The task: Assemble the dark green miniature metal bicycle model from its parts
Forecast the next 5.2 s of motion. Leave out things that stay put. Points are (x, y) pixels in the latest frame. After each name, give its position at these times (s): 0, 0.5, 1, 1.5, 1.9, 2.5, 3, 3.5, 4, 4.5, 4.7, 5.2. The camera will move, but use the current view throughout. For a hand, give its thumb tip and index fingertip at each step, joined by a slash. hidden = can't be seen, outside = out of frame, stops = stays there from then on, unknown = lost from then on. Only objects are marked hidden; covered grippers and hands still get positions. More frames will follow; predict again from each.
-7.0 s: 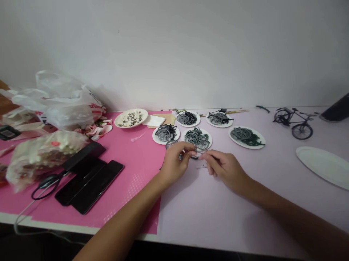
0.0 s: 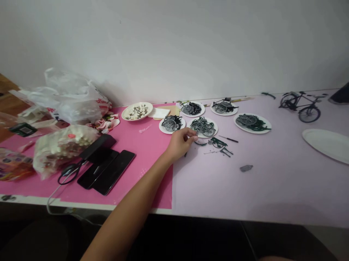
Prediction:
small black-handled screwdriver: (229, 138) (229, 138) (229, 138) (229, 138) (224, 127) (210, 131) (209, 132) (205, 139) (206, 140) (206, 139) (206, 140) (209, 142)
left hand: (197, 137)/(197, 136) (198, 138)/(197, 137) (197, 137)/(197, 137) (197, 137)/(196, 136) (201, 133)/(196, 135) (201, 131)/(200, 136) (203, 134)/(199, 138) (203, 138)/(196, 143) (193, 143)/(201, 144) (200, 140)/(199, 143) (201, 140)/(201, 143) (192, 140)/(202, 143)

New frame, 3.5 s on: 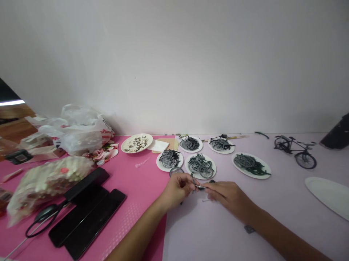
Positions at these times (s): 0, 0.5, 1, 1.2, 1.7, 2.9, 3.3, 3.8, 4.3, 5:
dark green miniature bicycle frame with wheel: (177, 173) (177, 173) (177, 173) (177, 173) (177, 173) (177, 173) (177, 173) (179, 183) (178, 182) (184, 170)
small black-handled screwdriver: (204, 187) (205, 187) (206, 187) (205, 189) (208, 191) (212, 194) (215, 197) (216, 188) (215, 191) (218, 182)
small silver metal bicycle part: (195, 183) (195, 183) (195, 181) (196, 183) (197, 184) (195, 188) (200, 188) (205, 182) (204, 185) (209, 180)
left hand: (202, 186)/(195, 189) (192, 188)/(200, 190) (199, 186)/(199, 189) (200, 187)/(200, 190) (191, 186)/(201, 190) (201, 195)/(201, 175) (206, 195)/(204, 177) (183, 176)/(171, 184) (185, 180)/(171, 179) (186, 165)/(180, 172)
right hand: (208, 192)/(199, 187) (206, 185)/(210, 203) (208, 188)/(202, 189) (209, 192)/(203, 192) (206, 184)/(211, 203) (206, 193)/(199, 190) (205, 195)/(202, 193) (206, 188)/(206, 185) (205, 190)/(203, 186) (207, 183)/(210, 183)

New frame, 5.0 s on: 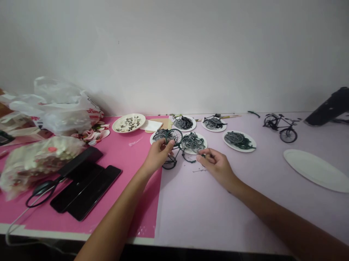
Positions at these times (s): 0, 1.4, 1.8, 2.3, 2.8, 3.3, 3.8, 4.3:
dark green miniature bicycle frame with wheel: (176, 146) (185, 153) (186, 152) (187, 153) (184, 156) (185, 158) stops
small black-handled screwdriver: (206, 154) (211, 149) (213, 148) (215, 148) (216, 151) (216, 151) (215, 152) (214, 153)
small silver metal bicycle part: (198, 154) (202, 156) (203, 156) (204, 154) (204, 158) stops
left hand: (177, 140)/(171, 148) (187, 154)/(186, 151) (186, 154)/(187, 152) (187, 156)/(191, 148) (192, 158)/(192, 153) (192, 160)/(193, 155) stops
right hand: (197, 157)/(199, 157) (206, 150)/(212, 158) (206, 152)/(209, 155) (205, 151)/(205, 152) (205, 155)/(206, 156) (206, 158)/(209, 159) (204, 162)/(208, 160) (204, 166)/(204, 159)

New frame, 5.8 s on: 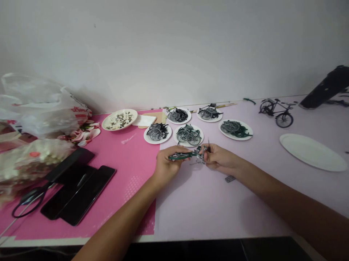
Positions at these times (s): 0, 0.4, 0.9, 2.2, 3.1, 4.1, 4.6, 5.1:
dark green miniature bicycle frame with wheel: (184, 155) (188, 157) (188, 153) (192, 149) (193, 150) (193, 151) (191, 150) (196, 155)
small black-handled screwdriver: (209, 146) (213, 143) (217, 140) (208, 163) (207, 163) (207, 162) (210, 163) (210, 162)
small silver metal bicycle part: (202, 155) (209, 155) (207, 150) (187, 152) (187, 152) (186, 152) (183, 151) (189, 158)
left hand: (186, 157)/(191, 154) (192, 158)/(195, 154) (196, 156)/(195, 150) (183, 153)/(188, 147) (188, 151)/(191, 152) (186, 151)/(190, 152) (184, 150)/(188, 153) (190, 157)/(194, 159)
right hand: (202, 164)/(202, 153) (205, 163)/(207, 152) (206, 147)/(209, 146) (192, 166)/(192, 159) (191, 165)/(189, 161) (192, 162)/(188, 160) (194, 164)/(194, 159) (189, 169)/(188, 147)

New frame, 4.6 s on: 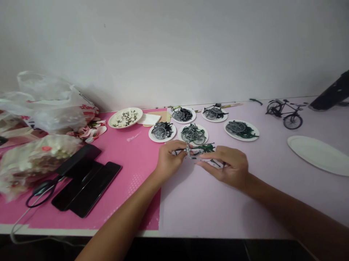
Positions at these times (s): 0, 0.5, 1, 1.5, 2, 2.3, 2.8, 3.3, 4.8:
dark green miniature bicycle frame with wheel: (196, 149) (201, 153) (202, 157) (201, 153) (199, 152) (198, 153) (200, 155) (199, 155) (199, 149)
small black-handled screwdriver: (215, 162) (215, 162) (215, 163) hidden hidden hidden hidden hidden (222, 142)
small silver metal bicycle part: (188, 150) (194, 156) (196, 159) (189, 149) (193, 146) (195, 147) (195, 149) (195, 149) hidden
left hand: (189, 149)/(193, 152) (195, 156)/(199, 158) (197, 160)/(201, 161) (196, 152)/(194, 153) (197, 153)/(192, 142) (197, 151)/(194, 140) (194, 150)/(193, 141) (194, 150)/(194, 142) (194, 143)/(192, 146)
right hand: (199, 162)/(200, 157) (194, 168)/(194, 146) (197, 166)/(195, 153) (197, 162)/(202, 149) (203, 146)/(205, 151) (202, 147)/(204, 153) (199, 149)/(201, 155) (199, 149)/(201, 156) (209, 137)/(209, 145)

